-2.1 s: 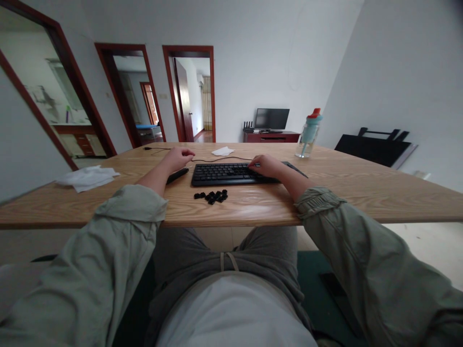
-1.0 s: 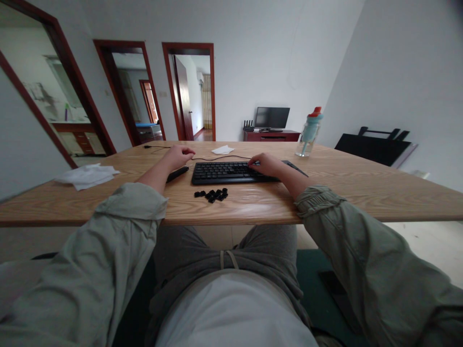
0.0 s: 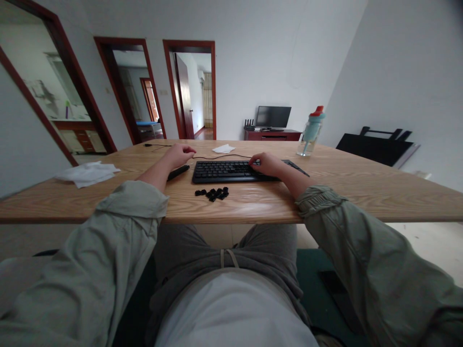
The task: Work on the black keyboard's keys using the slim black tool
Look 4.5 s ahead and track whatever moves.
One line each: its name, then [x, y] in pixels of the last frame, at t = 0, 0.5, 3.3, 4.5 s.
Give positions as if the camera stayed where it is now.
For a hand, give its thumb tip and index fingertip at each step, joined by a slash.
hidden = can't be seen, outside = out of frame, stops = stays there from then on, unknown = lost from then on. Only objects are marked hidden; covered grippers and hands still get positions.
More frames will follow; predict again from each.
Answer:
slim black tool: [179, 172] [179, 172] [179, 172] [219, 148]
right hand: [253, 166]/[250, 166] [253, 166]/[249, 166] [261, 154]/[256, 154] [247, 156]/[245, 140]

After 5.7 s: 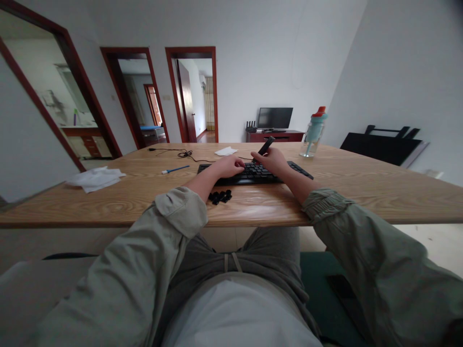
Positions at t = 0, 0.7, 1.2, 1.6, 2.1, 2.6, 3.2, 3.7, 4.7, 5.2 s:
left hand: [243, 170]/[245, 168] [246, 167]/[249, 163] [248, 171]/[250, 165] [251, 168]/[251, 157] [250, 162]/[251, 162] [249, 160]/[251, 157] [246, 167]/[248, 165] [247, 168]/[250, 166] [247, 170]/[252, 168] [246, 171]/[252, 170]

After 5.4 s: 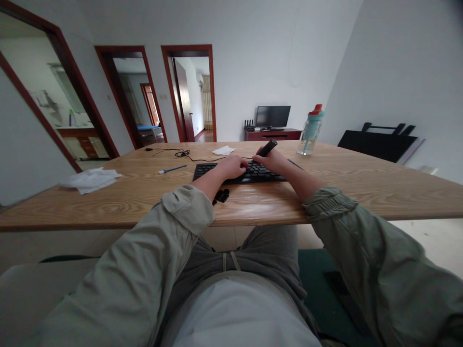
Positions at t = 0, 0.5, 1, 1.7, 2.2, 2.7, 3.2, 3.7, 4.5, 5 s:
slim black tool: [265, 150] [266, 149] [266, 152] [263, 149] [259, 146] [255, 148] stops
right hand: [254, 158]/[257, 160] [255, 155]/[258, 159] [255, 162]/[257, 162] [251, 162]/[254, 161] [250, 160]/[253, 161] [243, 163]/[249, 164] stops

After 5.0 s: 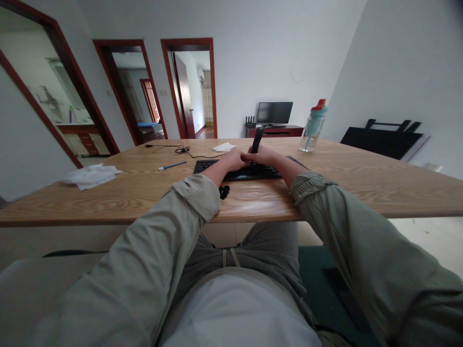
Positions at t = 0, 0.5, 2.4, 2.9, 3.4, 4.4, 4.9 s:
slim black tool: [256, 143] [256, 141] hidden [265, 129] [266, 131] [304, 161] [307, 165]
left hand: [248, 165]/[247, 163] [247, 164]/[247, 163] [247, 176]/[244, 167] [246, 173]/[248, 165] [245, 170]/[250, 167] [241, 165]/[245, 162] [241, 162]/[240, 159]
right hand: [244, 157]/[250, 159] [246, 139]/[248, 143] unknown

